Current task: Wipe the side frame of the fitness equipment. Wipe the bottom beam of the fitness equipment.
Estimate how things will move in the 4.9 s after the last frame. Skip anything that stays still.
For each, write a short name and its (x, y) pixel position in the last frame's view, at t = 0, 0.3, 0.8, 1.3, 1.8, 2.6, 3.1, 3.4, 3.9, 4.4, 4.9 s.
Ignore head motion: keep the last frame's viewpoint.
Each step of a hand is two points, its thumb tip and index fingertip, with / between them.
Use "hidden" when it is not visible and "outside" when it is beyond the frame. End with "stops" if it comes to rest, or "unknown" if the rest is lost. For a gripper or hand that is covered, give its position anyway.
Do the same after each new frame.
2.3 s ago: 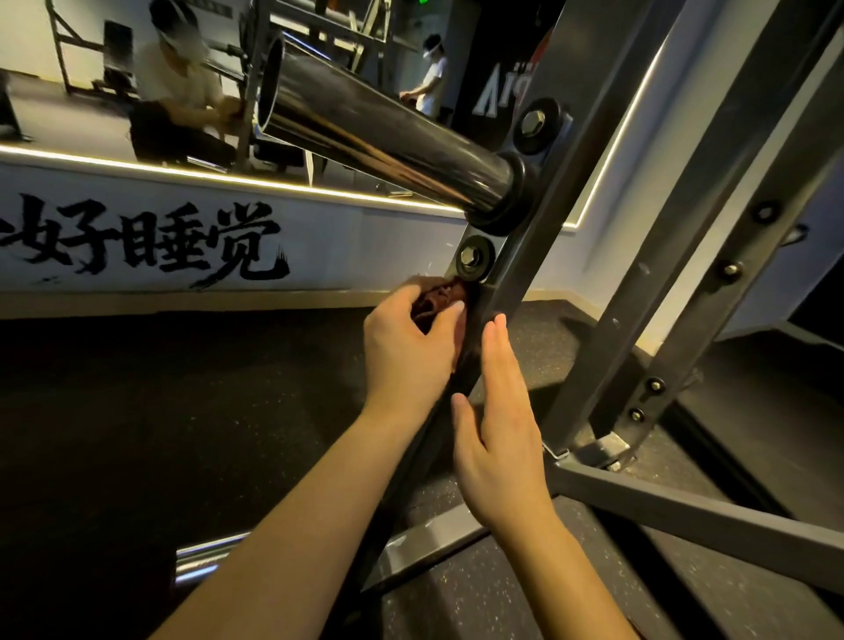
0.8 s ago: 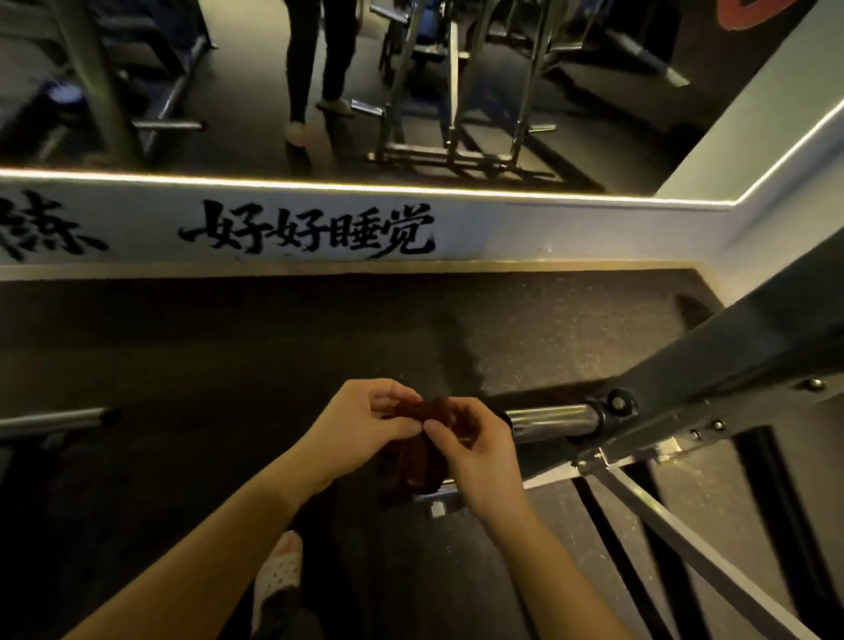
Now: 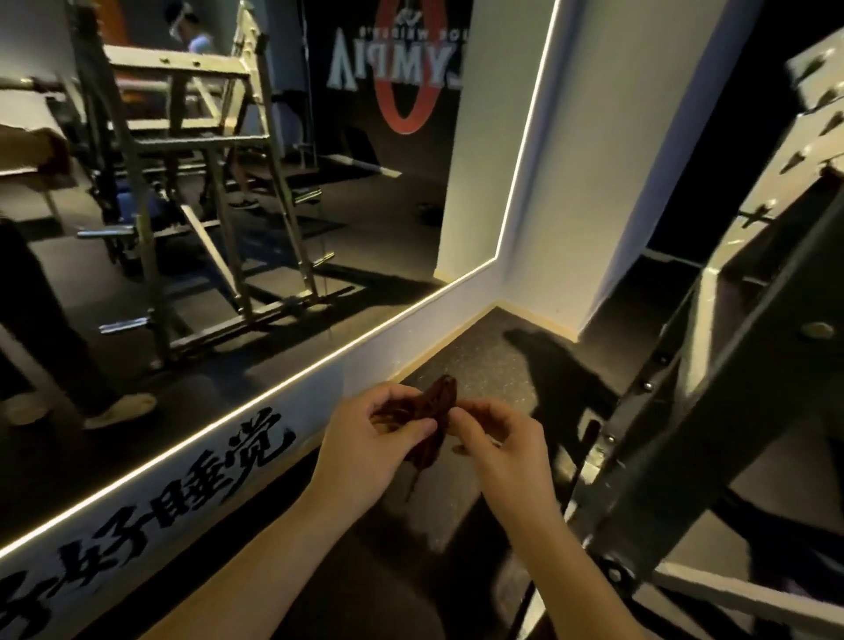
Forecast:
small reddish-brown cloth: (427, 420) (480, 297) (577, 249) (650, 233) (751, 228) outside outside outside outside outside outside
left hand: (431, 424)/(430, 397) (484, 311)/(493, 285) (577, 238)/(579, 238) (658, 222)/(662, 227) (752, 223)/(758, 227) outside outside outside outside outside outside
right hand: (452, 414)/(446, 402) (495, 289)/(493, 281) (597, 239)/(604, 231) (670, 218)/(677, 212) (778, 208)/(783, 219) outside outside outside outside outside outside

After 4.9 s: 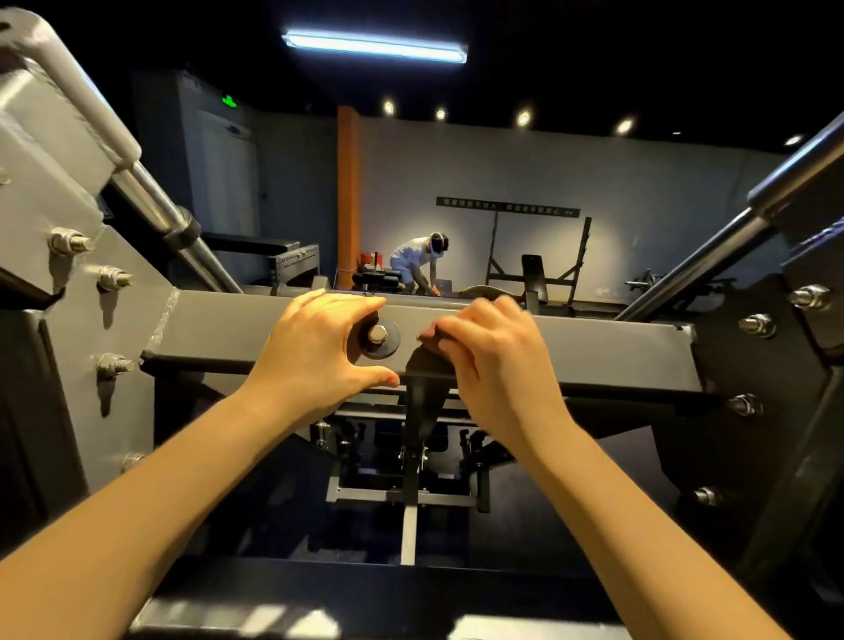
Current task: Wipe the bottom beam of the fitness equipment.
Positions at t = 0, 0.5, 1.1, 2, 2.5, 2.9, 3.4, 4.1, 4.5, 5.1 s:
small reddish-brown cloth: (433, 343) (446, 298) (411, 372) (317, 361) (259, 322) (333, 331) (252, 292) (277, 324) (345, 341) (228, 347)
left hand: (403, 375)/(381, 298) (401, 373)/(381, 295) (398, 370)/(380, 293) (357, 364)/(315, 343) (272, 309)/(262, 301) (332, 334)/(330, 317) (257, 283)/(243, 275) (286, 327)/(268, 303) (341, 353)/(336, 327) (230, 344)/(219, 328)
right hand: (440, 345)/(440, 330) (447, 293)/(452, 288) (418, 378)/(415, 366) (364, 315)/(333, 325) (375, 327)/(385, 295) (367, 395)/(392, 319) (374, 388)/(396, 316) (370, 387)/(392, 322) (372, 378)/(395, 320) (370, 361)/(391, 319)

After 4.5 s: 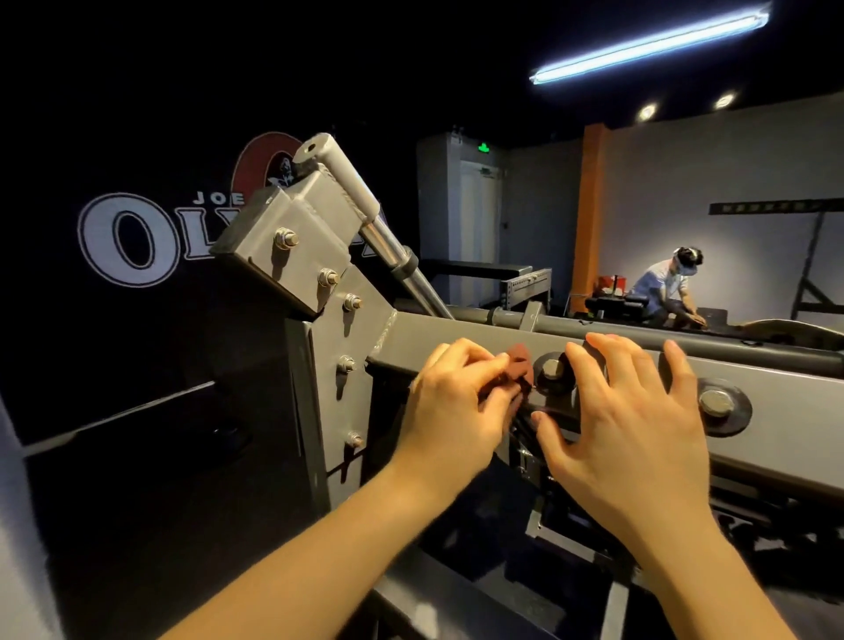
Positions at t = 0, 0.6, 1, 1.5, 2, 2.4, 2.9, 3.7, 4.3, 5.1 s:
small reddish-brown cloth: (514, 372) (417, 363) (394, 415) (332, 364) (348, 299) (317, 247) (323, 329) (369, 406) (328, 452) (362, 519)
left hand: (508, 383)/(507, 357) (417, 360)/(413, 345) (401, 406)/(394, 374) (272, 361)/(289, 326) (253, 280)/(226, 233) (242, 270)/(226, 229) (238, 289)/(212, 241) (303, 367)/(294, 342) (309, 394)/(292, 369) (327, 445)/(308, 437)
right hand: (538, 416)/(577, 356) (534, 398)/(570, 355) (421, 406)/(399, 404) (342, 340)/(347, 321) (346, 261)/(361, 249) (301, 254)/(310, 222) (327, 299)/(340, 275) (377, 381)/(378, 362) (323, 467)/(323, 436) (377, 487)/(387, 471)

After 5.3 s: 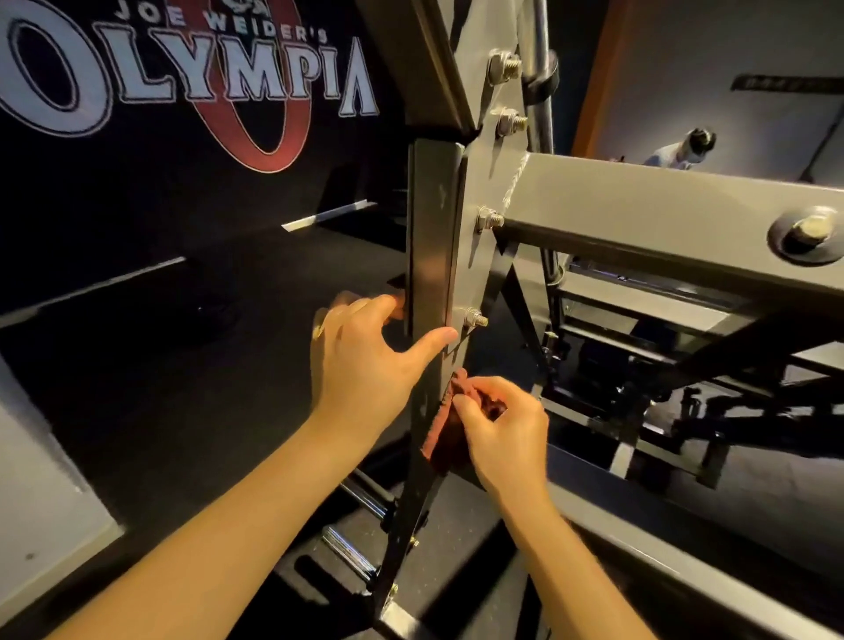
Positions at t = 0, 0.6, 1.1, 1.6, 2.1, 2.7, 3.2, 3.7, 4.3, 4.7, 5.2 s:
small reddish-brown cloth: (451, 425) (445, 431) (459, 432) (471, 377) (489, 452) (443, 473) (418, 458) (390, 436) (394, 446) (397, 440) (399, 427)
left hand: (452, 328)/(415, 322) (451, 329)/(411, 323) (449, 328)/(411, 326) (450, 326)/(411, 318) (446, 326)/(408, 317) (407, 386)/(413, 361) (405, 384)/(408, 366) (409, 367)/(412, 361) (413, 332)/(422, 305) (405, 321)/(423, 258) (410, 323)/(435, 264)
right hand: (461, 392)/(459, 377) (453, 400)/(452, 385) (465, 389)/(467, 389) (487, 342)/(491, 341) (482, 405)/(486, 399) (451, 431)/(454, 431) (427, 441)/(431, 438) (416, 419)/(413, 410) (413, 444)/(412, 433) (407, 430)/(413, 423) (403, 412)/(416, 400)

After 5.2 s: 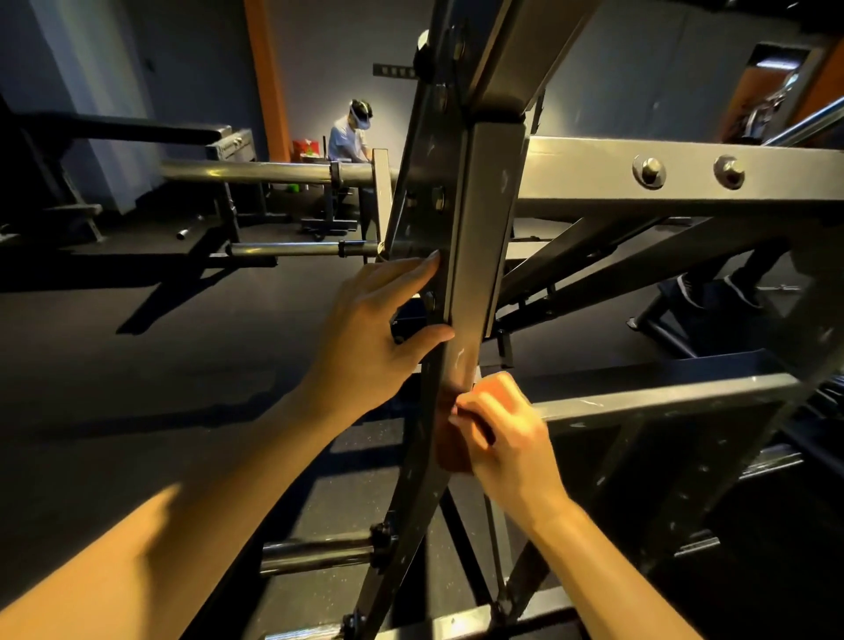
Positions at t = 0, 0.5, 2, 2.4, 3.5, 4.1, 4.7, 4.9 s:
small reddish-brown cloth: (459, 435) (480, 347) (502, 252) (500, 208) (485, 430) (525, 398) (546, 393) (635, 384)
left hand: (447, 327)/(428, 261) (435, 313)/(428, 265) (436, 237)/(448, 167) (414, 245)/(450, 173) (473, 433)/(482, 386) (479, 447)/(474, 419) (483, 475)/(479, 427) (483, 475)/(479, 426)
right hand: (451, 420)/(457, 402) (482, 321)/(495, 307) (517, 213)/(525, 219) (519, 165)/(532, 170) (480, 406)/(482, 390) (511, 414)/(512, 389) (548, 417)/(544, 389) (631, 400)/(632, 379)

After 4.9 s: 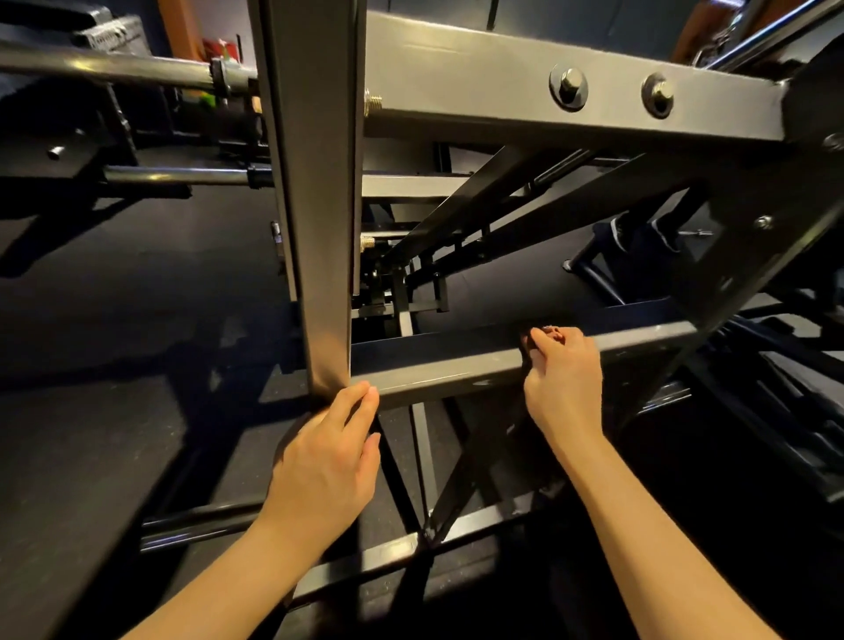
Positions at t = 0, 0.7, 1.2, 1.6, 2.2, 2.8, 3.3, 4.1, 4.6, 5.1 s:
small reddish-brown cloth: (543, 339) (426, 359) (526, 341) (678, 316) (636, 321) (591, 327) (601, 329) (665, 317) (638, 324) (774, 318)
left hand: (375, 444)/(372, 391) (380, 447)/(373, 391) (450, 398)/(434, 362) (530, 380)/(507, 342) (595, 341)/(524, 318) (596, 347)/(522, 320) (590, 347)/(521, 318) (585, 347)/(522, 317) (573, 346)/(522, 312) (681, 329)/(650, 302)
right hand: (538, 356)/(541, 333) (427, 389)/(415, 354) (527, 365)/(523, 342) (676, 321)/(671, 317) (653, 334)/(654, 318) (586, 363)/(585, 336) (598, 360)/(593, 331) (660, 334)/(656, 325) (639, 340)/(636, 318) (762, 322)/(774, 294)

